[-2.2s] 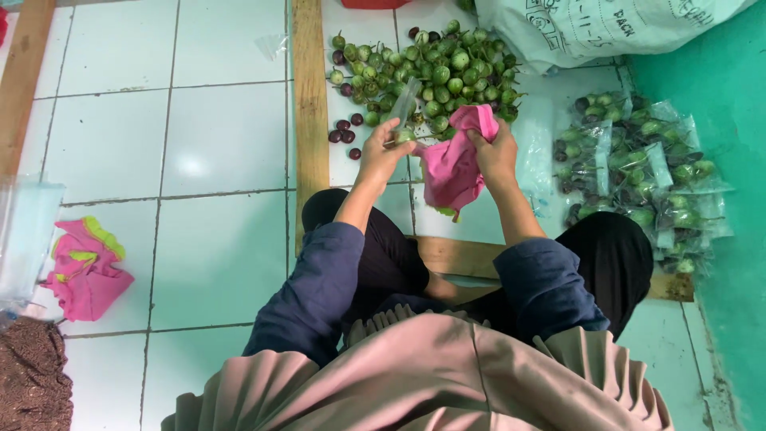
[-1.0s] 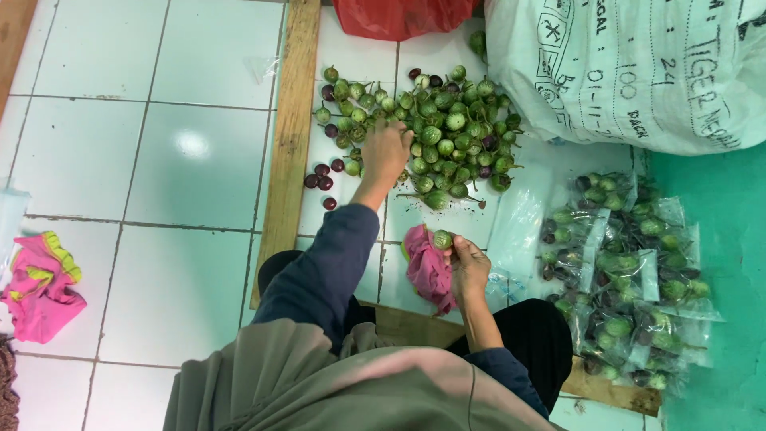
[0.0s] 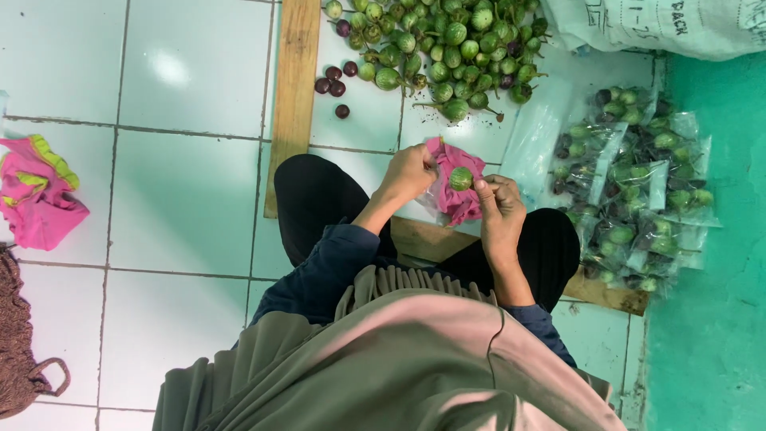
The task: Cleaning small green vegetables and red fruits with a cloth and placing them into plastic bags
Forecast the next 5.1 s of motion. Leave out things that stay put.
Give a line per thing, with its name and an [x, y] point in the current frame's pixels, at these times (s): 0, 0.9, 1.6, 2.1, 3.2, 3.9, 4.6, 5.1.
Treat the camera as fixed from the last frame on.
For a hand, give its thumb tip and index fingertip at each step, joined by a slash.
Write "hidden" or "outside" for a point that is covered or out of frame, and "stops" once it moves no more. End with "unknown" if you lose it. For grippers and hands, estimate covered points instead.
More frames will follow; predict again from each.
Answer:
small clear plastic bag: [431, 199] [435, 205] [455, 195] [457, 189] [472, 187] [459, 178] [458, 198] [448, 196]
left hand: [439, 173]/[436, 171] [437, 183]/[437, 180] [452, 184]/[456, 179] [463, 183]/[452, 127] [439, 217]/[447, 202] [438, 209]/[447, 210] [437, 209]/[433, 226] [444, 201]/[453, 203]
right hand: [478, 180]/[476, 200] [438, 183]/[453, 184] [431, 219]/[452, 189] [475, 159]/[466, 172] [476, 158]/[474, 157] [498, 158]/[481, 168] [478, 182]/[492, 156] [446, 190]/[461, 186]

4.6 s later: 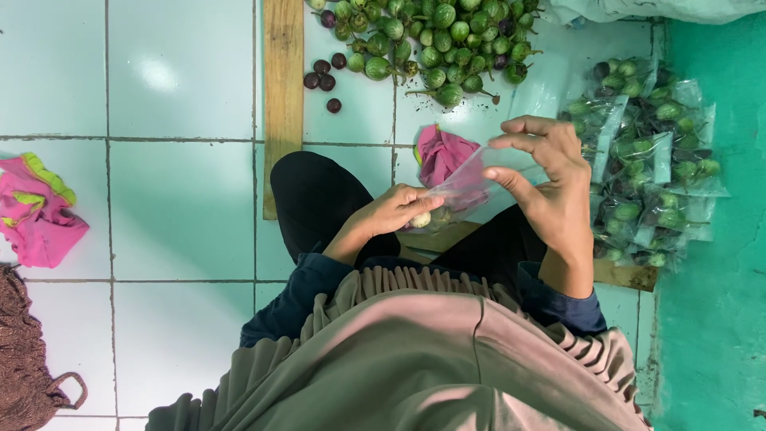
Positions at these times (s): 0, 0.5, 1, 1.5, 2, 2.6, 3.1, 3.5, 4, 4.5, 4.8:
small clear plastic bag: [461, 189] [451, 188] [439, 168] [433, 161] [442, 171] [472, 131] [447, 178] [443, 186] [439, 187] [443, 177] [445, 177]
left hand: [440, 201]/[437, 219] [446, 192]/[456, 193] [426, 173]/[441, 169] [413, 160]/[433, 153] [421, 170]/[438, 164] [458, 134]/[462, 128] [425, 200]/[439, 196] [427, 202]/[435, 198] [426, 211]/[438, 200] [425, 196]/[428, 190] [420, 201]/[435, 176]
right hand: [481, 172]/[493, 144] [448, 183]/[463, 177] [457, 189]/[464, 162] [434, 193]/[438, 174] [475, 160]/[476, 158] [493, 128]/[493, 127] [459, 210]/[457, 209] [457, 217]/[449, 194] [445, 222]/[441, 203] [460, 201]/[462, 191] [461, 201]/[463, 192]

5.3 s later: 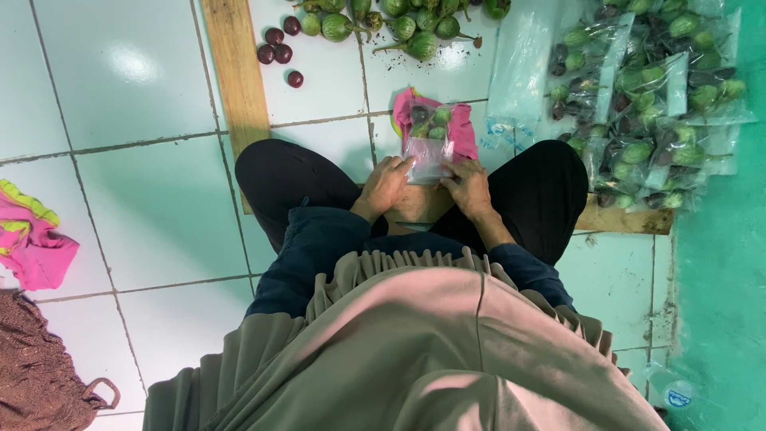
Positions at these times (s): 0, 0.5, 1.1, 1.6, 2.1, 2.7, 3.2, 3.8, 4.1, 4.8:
right hand: [441, 179]/[442, 163] [446, 176]/[444, 162] [438, 189]/[442, 172] [439, 176]/[442, 177] [442, 179]/[445, 176] [447, 168]/[451, 156] [440, 178]/[439, 162] [442, 171]/[445, 168] [447, 164]/[448, 164] [440, 177]/[443, 166]

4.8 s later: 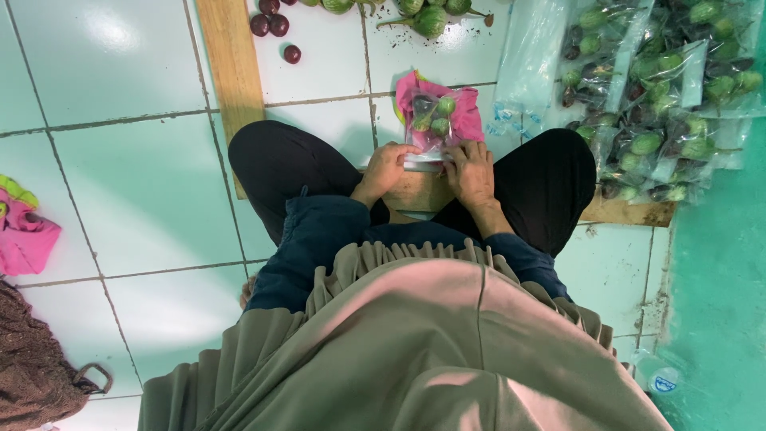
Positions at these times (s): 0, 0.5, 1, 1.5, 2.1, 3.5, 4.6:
small clear plastic bag: [430, 127] [435, 130] [426, 142] [414, 145] [421, 149] [642, 40] [679, 51]
left hand: [403, 155]/[422, 151] [419, 160]/[421, 157] [417, 154]/[409, 164] [415, 156]/[412, 166] [428, 143]/[430, 145] [664, 32]/[639, 24] [672, 43]/[651, 31]
right hand: [445, 165]/[448, 154] [446, 157]/[453, 158] [439, 161]/[445, 153] [431, 164]/[433, 165] [472, 155]/[467, 160] [703, 18]/[685, 31] [753, 37]/outside

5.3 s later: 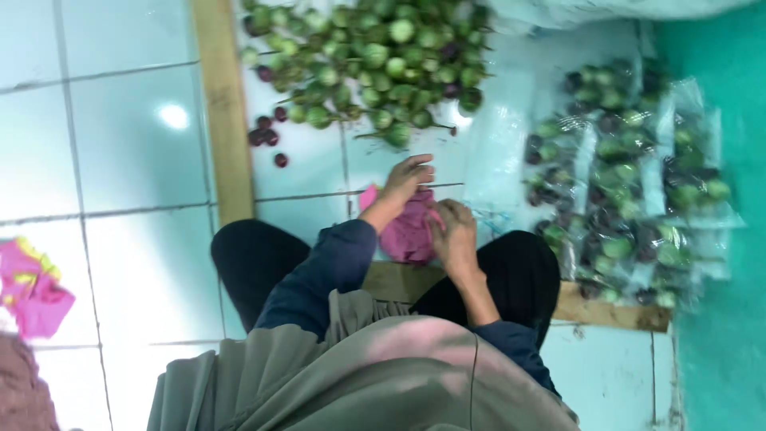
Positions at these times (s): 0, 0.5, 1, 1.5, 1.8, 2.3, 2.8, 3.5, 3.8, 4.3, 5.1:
pink cloth with lime trim: [405, 227] [405, 227] [405, 227] [405, 227] [405, 227] [394, 227] [375, 263] [386, 265] [384, 262] [387, 271] [389, 273]
dark red round fruit: [280, 159] [277, 167] hidden hidden hidden [315, 193] hidden hidden hidden [389, 262] hidden
dark red round fruit: [270, 138] [270, 138] [264, 145] [278, 148] [280, 162] [270, 157] stops
left hand: [431, 169]/[431, 156] [280, 174]/[281, 167] [266, 146]/[265, 154] [287, 152]/[273, 148] [290, 168]/[275, 162] [323, 190]/[320, 184] [401, 265]/[405, 258] [385, 254]/[386, 252] [393, 252]/[392, 247] [391, 257]/[390, 250] [386, 255]/[383, 251]
right hand: [428, 217]/[430, 204] [383, 254]/[377, 226] [389, 253]/[381, 227] [389, 250]/[383, 228] [388, 249]/[382, 226] [391, 244]/[398, 236] [389, 271]/[374, 254] [384, 270]/[386, 253] [389, 269]/[385, 248] [402, 255]/[394, 244] [395, 259]/[393, 260]

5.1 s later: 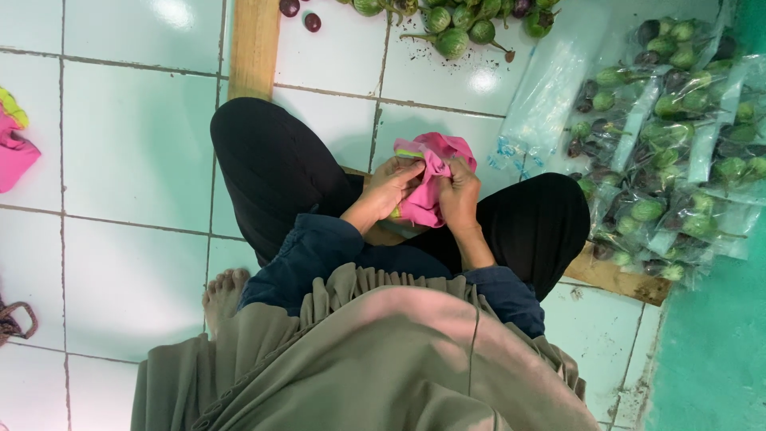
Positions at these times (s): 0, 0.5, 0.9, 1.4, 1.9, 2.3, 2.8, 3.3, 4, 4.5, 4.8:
pink cloth with lime trim: [431, 177] [431, 171] [431, 175] [426, 168] [425, 166] [427, 166] [428, 170] [431, 176] [456, 176] stops
dark red round fruit: hidden hidden hidden hidden hidden hidden [416, 158] [416, 161] [491, 137] [562, 133] [563, 123]
left hand: [426, 162]/[420, 160] [410, 167]/[417, 168] [422, 165]/[422, 158] [417, 165]/[421, 157] [414, 161]/[413, 155] [418, 172]/[419, 174] [418, 164]/[422, 151] [420, 170]/[416, 150] [476, 143]/[478, 104] [528, 122]/[551, 97] [517, 121]/[529, 113]
right hand: [437, 167]/[434, 167] [409, 183]/[420, 151] [433, 167]/[431, 164] [413, 177]/[422, 153] [409, 180]/[420, 153] [428, 169]/[427, 163] [417, 166]/[430, 160] [441, 159]/[450, 148] [492, 128]/[495, 114] [580, 134]/[579, 124] [583, 122]/[578, 113]

